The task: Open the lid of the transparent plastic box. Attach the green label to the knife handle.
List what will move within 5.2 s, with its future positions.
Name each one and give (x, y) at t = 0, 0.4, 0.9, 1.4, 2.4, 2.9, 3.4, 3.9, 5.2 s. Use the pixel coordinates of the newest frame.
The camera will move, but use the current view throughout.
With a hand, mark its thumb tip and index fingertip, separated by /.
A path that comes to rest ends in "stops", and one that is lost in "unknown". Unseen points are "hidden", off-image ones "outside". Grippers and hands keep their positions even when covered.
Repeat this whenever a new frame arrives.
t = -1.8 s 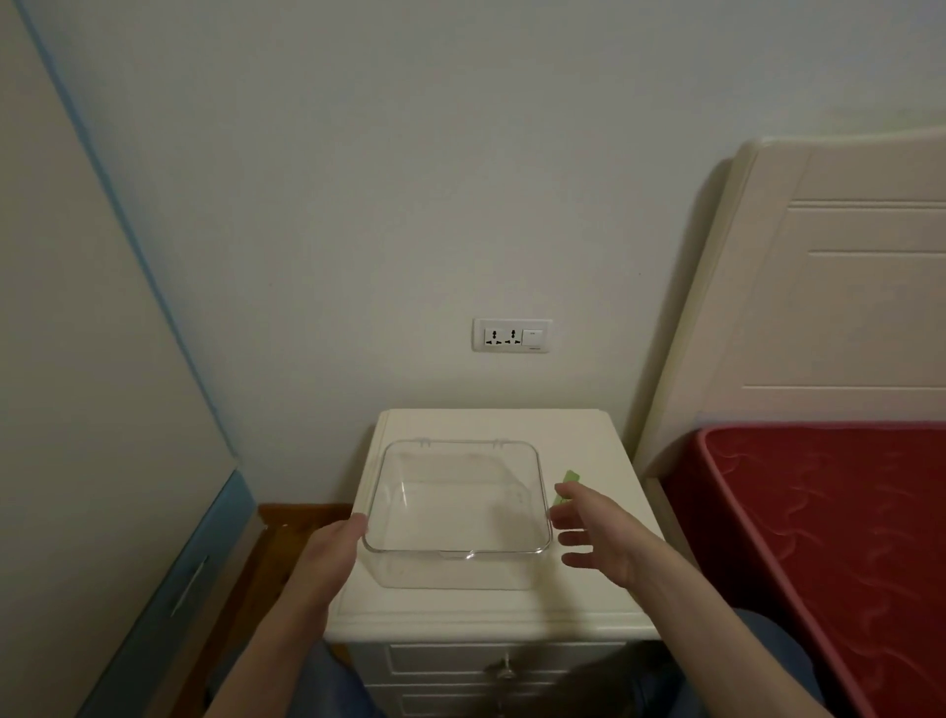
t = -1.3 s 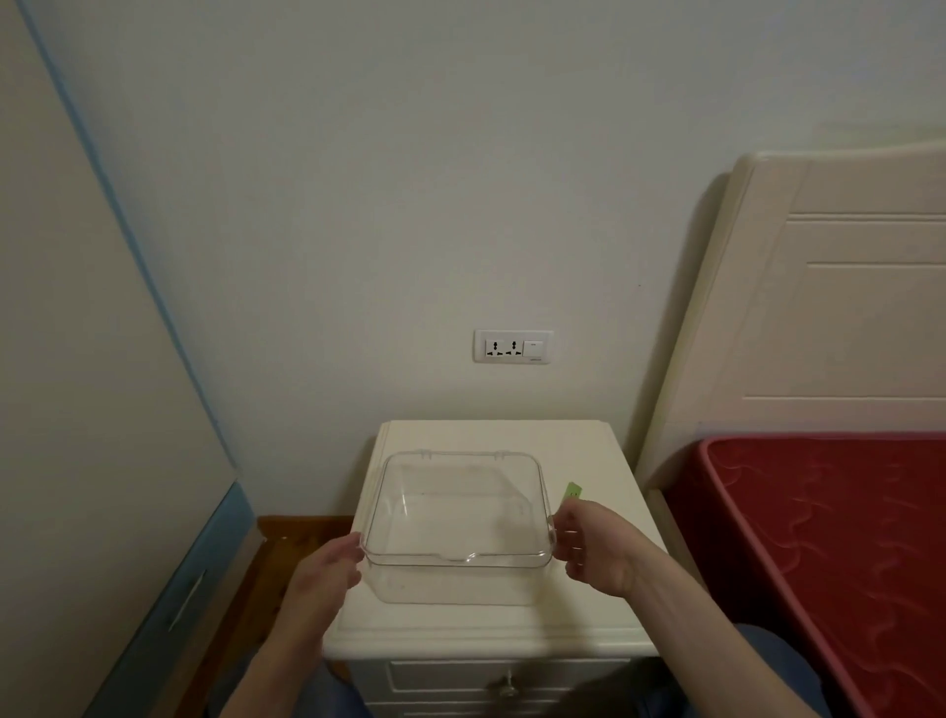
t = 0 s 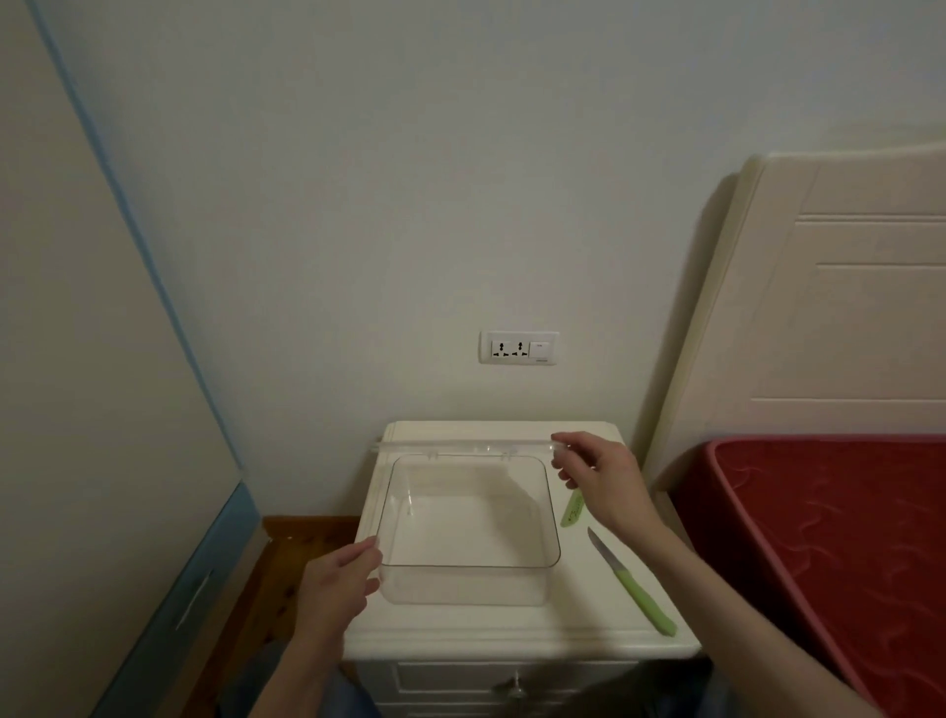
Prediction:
transparent hinged box lid: (470, 447) (467, 417) (469, 398) (470, 389) (470, 413) (469, 426) (465, 436) (464, 438) (473, 440)
left hand: (380, 548)/(374, 539) (379, 548)/(370, 537) (382, 548)/(377, 538) (384, 547)/(376, 540) (382, 548)/(376, 544) (383, 549)/(376, 545) (381, 551)/(376, 545) (378, 551)/(374, 545) (375, 519)/(361, 492)
right hand: (559, 452)/(548, 443) (559, 405)/(548, 417) (549, 391)/(540, 400) (543, 391)/(535, 400) (543, 413)/(536, 423) (541, 426)/(535, 433) (535, 441)/(537, 445) (535, 444)/(540, 445) (637, 552)/(636, 563)

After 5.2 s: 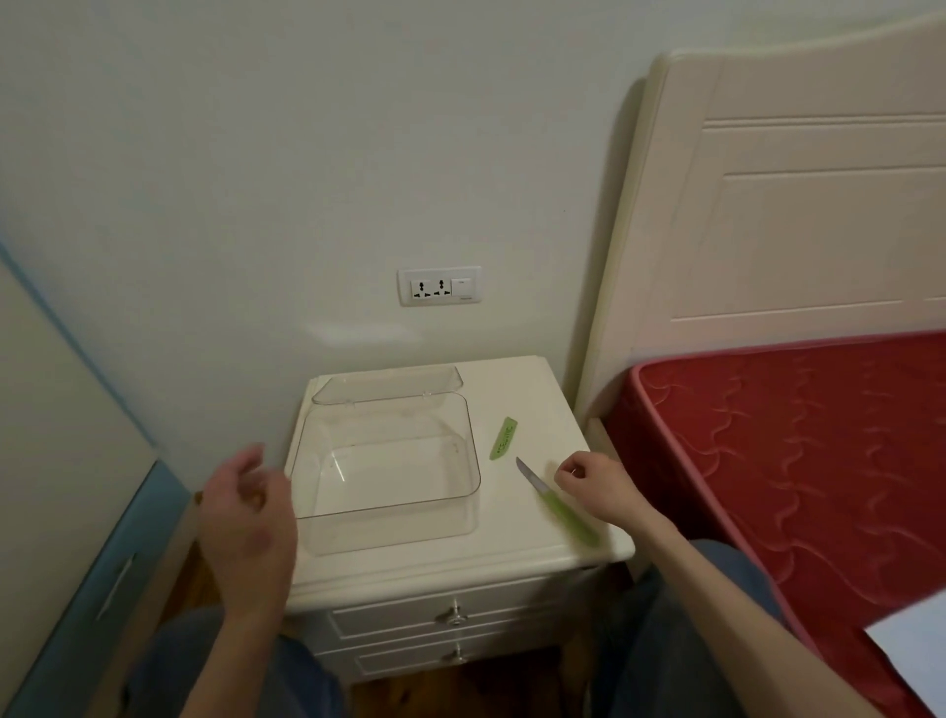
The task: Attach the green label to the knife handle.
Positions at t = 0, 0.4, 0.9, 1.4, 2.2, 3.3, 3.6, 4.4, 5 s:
green label-like blade sheath: (504, 438) hidden hidden hidden hidden (523, 366) (486, 370) (427, 360) (416, 357)
left hand: (270, 472)/(253, 446) (522, 420)/(535, 398) (539, 437)/(530, 418) (511, 451)/(499, 424) (501, 449)/(496, 432) (512, 364)/(519, 361) (468, 366)/(474, 357) (409, 362)/(406, 353) (401, 358)/(400, 350)
right hand: (559, 473)/(559, 484) (541, 500)/(562, 497) (535, 502)/(561, 493) (536, 502)/(560, 493) (536, 507)/(559, 495) (537, 500)/(558, 496) (541, 502)/(559, 497) (539, 498)/(559, 499) (547, 485)/(561, 496)

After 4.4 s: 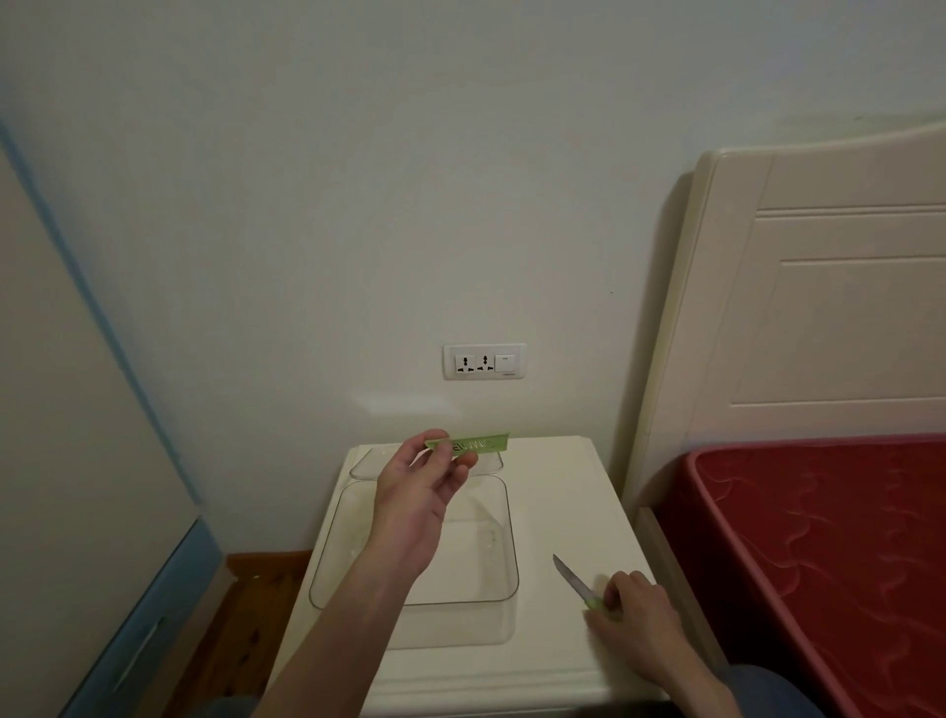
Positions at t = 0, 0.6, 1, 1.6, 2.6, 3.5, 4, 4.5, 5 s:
green-handled knife: (597, 605) (601, 601) (610, 563) (604, 544) (594, 498) (578, 491) (575, 484) (577, 480) (556, 476)
green label-like blade sheath: (469, 444) (456, 441) (443, 444) (454, 450) (463, 458) (457, 461) (453, 461) (465, 460) (470, 463)
left hand: (450, 447)/(448, 437) (442, 443)/(442, 434) (425, 442)/(432, 433) (440, 453)/(445, 432) (452, 461)/(458, 443) (444, 458)/(446, 446) (443, 454)/(447, 444) (452, 452)/(458, 442) (459, 457)/(464, 446)
right hand: (585, 606)/(608, 611) (594, 592)/(611, 608) (612, 563)/(617, 585) (608, 551)/(605, 569) (594, 499)/(597, 521) (579, 488)/(573, 504) (575, 480)/(570, 492) (574, 476)/(566, 487) (556, 471)/(547, 489)

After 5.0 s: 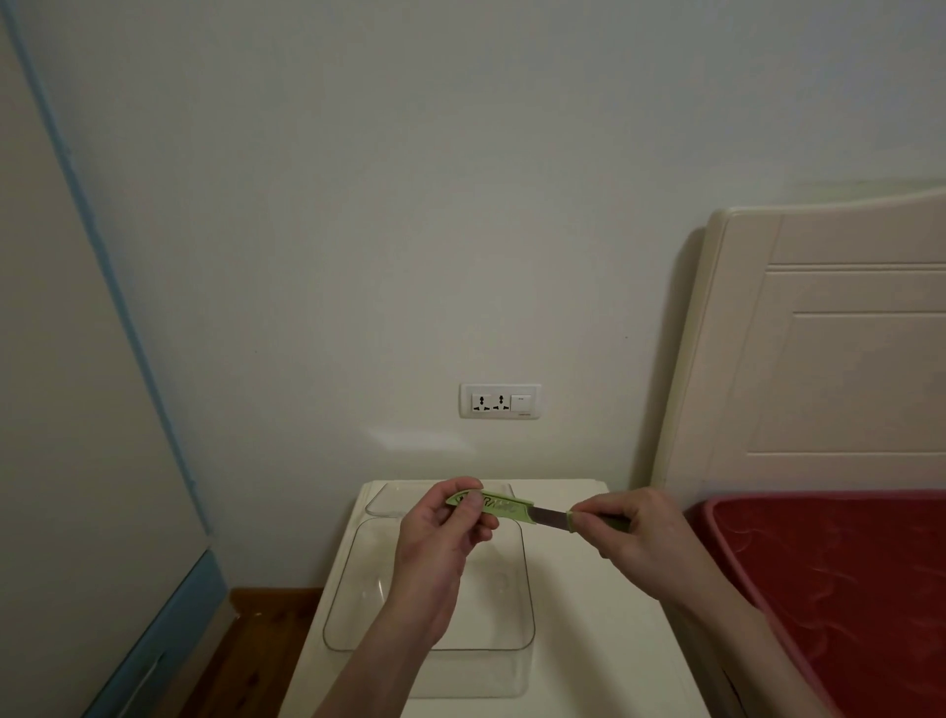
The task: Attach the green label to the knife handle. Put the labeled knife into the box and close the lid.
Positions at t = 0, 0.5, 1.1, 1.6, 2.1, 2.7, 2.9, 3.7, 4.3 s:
green-handled knife: (575, 521) (545, 519) (503, 511) (457, 535) (440, 563) (439, 599) stops
green label-like blade sheath: (491, 505) (488, 509) (453, 507) (416, 531) (411, 559) (418, 599) (417, 602) (406, 604) (406, 604)
left hand: (478, 498)/(485, 487) (476, 503)/(484, 492) (442, 503)/(450, 491) (405, 539)/(412, 521) (395, 554)/(402, 542) (391, 585)/(400, 582) (390, 586)/(400, 584) (348, 479)/(353, 487) (362, 512)/(368, 515)
right hand: (575, 516)/(566, 534) (544, 513)/(535, 533) (525, 521)/(523, 511) (472, 533)/(472, 528) (463, 560)/(464, 554) (473, 573)/(466, 570) (474, 578)/(466, 576) (513, 455)/(512, 475) (498, 465)/(502, 484)

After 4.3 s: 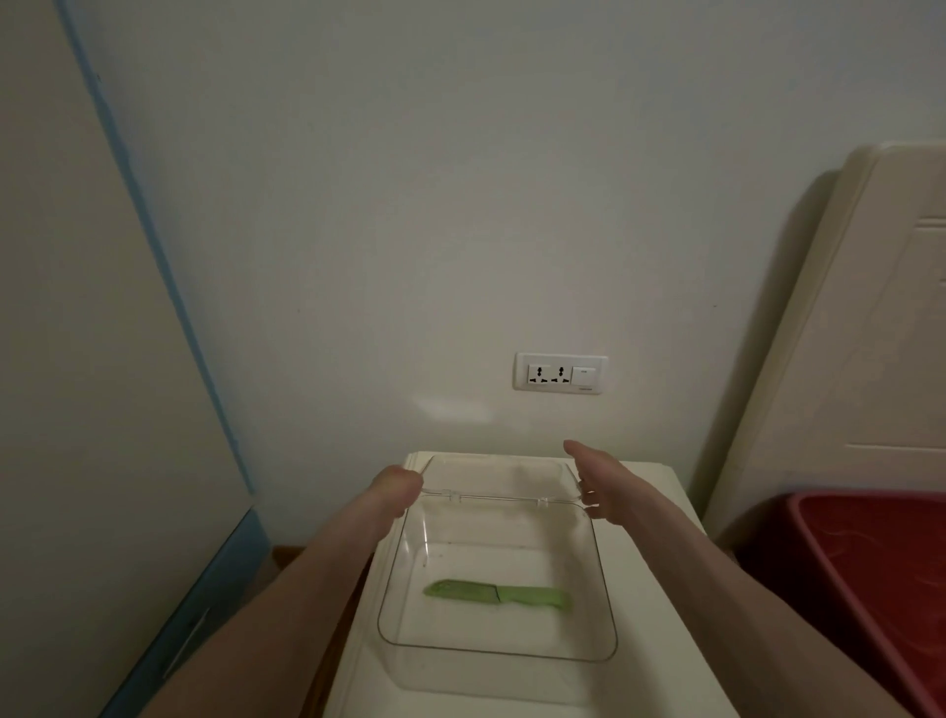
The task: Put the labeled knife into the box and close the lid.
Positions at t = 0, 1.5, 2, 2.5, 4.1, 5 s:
transparent hinged box lid: (498, 477) (502, 432) (502, 422) (500, 428) (501, 540) (500, 548)
left hand: (412, 487)/(418, 491) (418, 479)/(418, 460) (420, 467)/(420, 452) (397, 442)/(420, 453) (421, 507)/(412, 484) (408, 523)/(454, 530)
right hand: (562, 444)/(566, 466) (589, 428)/(575, 434) (608, 419)/(585, 421) (623, 430)/(587, 428) (576, 522)/(579, 469) (576, 552)/(665, 532)

